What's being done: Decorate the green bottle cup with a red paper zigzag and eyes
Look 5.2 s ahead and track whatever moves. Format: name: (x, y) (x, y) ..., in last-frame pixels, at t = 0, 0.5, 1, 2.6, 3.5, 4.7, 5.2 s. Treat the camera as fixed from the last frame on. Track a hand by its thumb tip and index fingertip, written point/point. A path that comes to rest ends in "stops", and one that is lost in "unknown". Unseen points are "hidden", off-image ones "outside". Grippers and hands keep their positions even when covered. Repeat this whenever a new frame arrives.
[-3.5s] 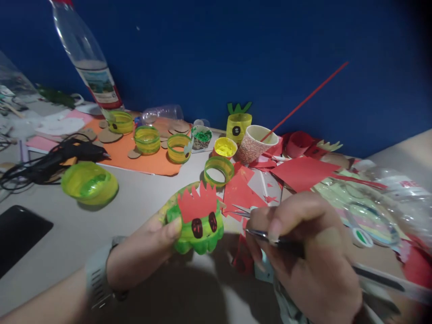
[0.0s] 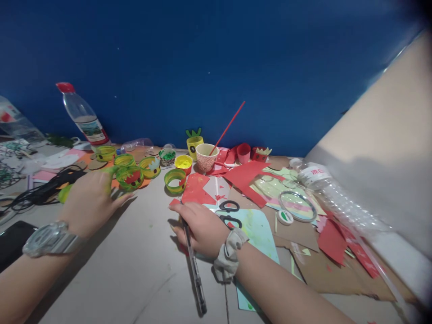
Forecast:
black pen: (193, 265) (194, 264) (195, 264) (212, 253) (221, 226) stops
green bottle ring with red trim: (175, 182) (175, 182) (175, 182) (175, 182) (171, 182) (166, 180) (166, 180)
right hand: (175, 229)/(169, 211) (175, 228)/(169, 210) (175, 229)/(170, 210) (179, 220)/(174, 206) (232, 194)/(219, 187) (247, 196)/(241, 193) (250, 208)/(245, 199)

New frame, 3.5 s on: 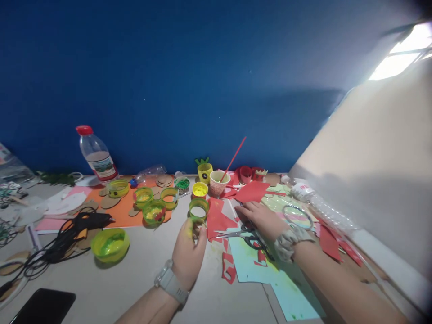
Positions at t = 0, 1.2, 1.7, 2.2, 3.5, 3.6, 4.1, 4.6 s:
plain yellow-green bottle cup: (110, 246) (110, 246) (110, 246) hidden (200, 258) (201, 258) (199, 255) (195, 253)
left hand: (202, 225)/(204, 225) (212, 243)/(212, 231) unknown
right hand: (250, 216)/(236, 209) (265, 217)/(258, 214) (270, 228)/(263, 218) (269, 226)/(262, 219) (269, 225)/(258, 218) (269, 225)/(258, 219) (270, 225)/(258, 218) (272, 229)/(255, 219)

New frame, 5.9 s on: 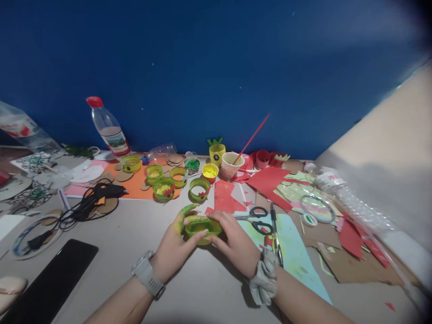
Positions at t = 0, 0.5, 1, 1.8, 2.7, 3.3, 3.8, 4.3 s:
plain yellow-green bottle cup: (203, 229) (203, 230) (203, 226) (205, 228) (214, 232) (210, 226) (213, 230) (214, 231)
left hand: (204, 229)/(196, 207) (203, 228)/(198, 210) (207, 230)/(197, 206) (209, 243)/(191, 205) (215, 258)/(199, 205) (216, 251)/(208, 212) (217, 250)/(210, 214) (218, 257)/(204, 212)
right hand: (207, 235)/(206, 219) (208, 234)/(206, 220) (207, 237)/(206, 211) (211, 248)/(209, 208) (211, 252)/(212, 217) (219, 258)/(206, 212) (213, 253)/(220, 198) (215, 253)/(220, 198)

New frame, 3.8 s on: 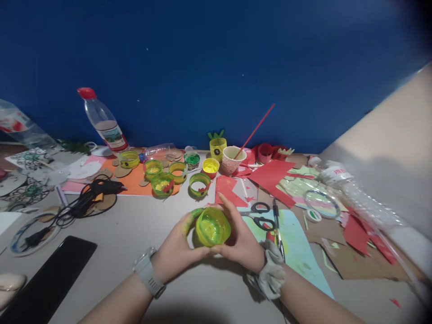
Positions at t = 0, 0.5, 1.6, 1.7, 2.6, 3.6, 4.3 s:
left hand: (217, 247)/(210, 210) (218, 254)/(204, 208) (211, 246)/(206, 218) (211, 247)/(205, 218) (215, 245)/(196, 198) (204, 230)/(194, 199) (208, 238)/(195, 198)
right hand: (213, 251)/(221, 194) (214, 251)/(221, 193) (230, 252)/(216, 198) (230, 252)/(215, 199) (211, 240)/(223, 196) (217, 235)/(224, 191) (212, 238)/(223, 192)

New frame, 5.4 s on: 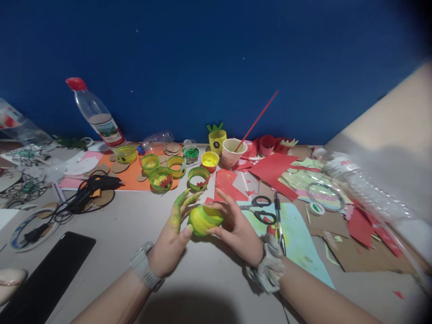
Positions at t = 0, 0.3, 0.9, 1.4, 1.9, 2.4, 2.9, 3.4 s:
left hand: (190, 219)/(190, 191) (192, 220)/(190, 192) (204, 225)/(205, 201) (203, 221)/(203, 202) (207, 225)/(204, 203) (205, 221)/(203, 202) (204, 220)/(200, 198) (211, 233)/(197, 197)
right hand: (208, 228)/(217, 187) (205, 234)/(217, 189) (209, 242)/(217, 190) (213, 225)/(219, 189) (212, 221)/(218, 186) (214, 221)/(218, 186) (217, 225)/(220, 188) (215, 219)/(218, 222)

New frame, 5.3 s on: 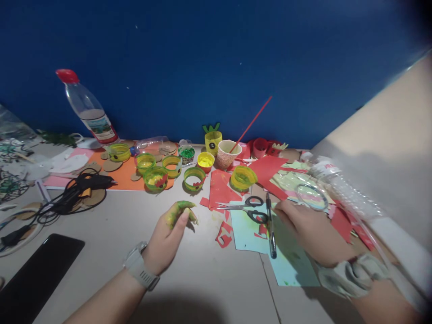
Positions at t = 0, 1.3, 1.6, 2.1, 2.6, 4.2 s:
green bottle ring with red trim: (194, 180) (194, 180) (194, 180) (194, 180) (194, 180) (180, 181)
small red paper scrap: (261, 231) hidden (320, 190) (283, 214) stops
left hand: (187, 209)/(194, 210) (187, 208)/(194, 212) (189, 208)/(193, 208) (200, 219)/(205, 212) (224, 203)/(215, 194) unknown

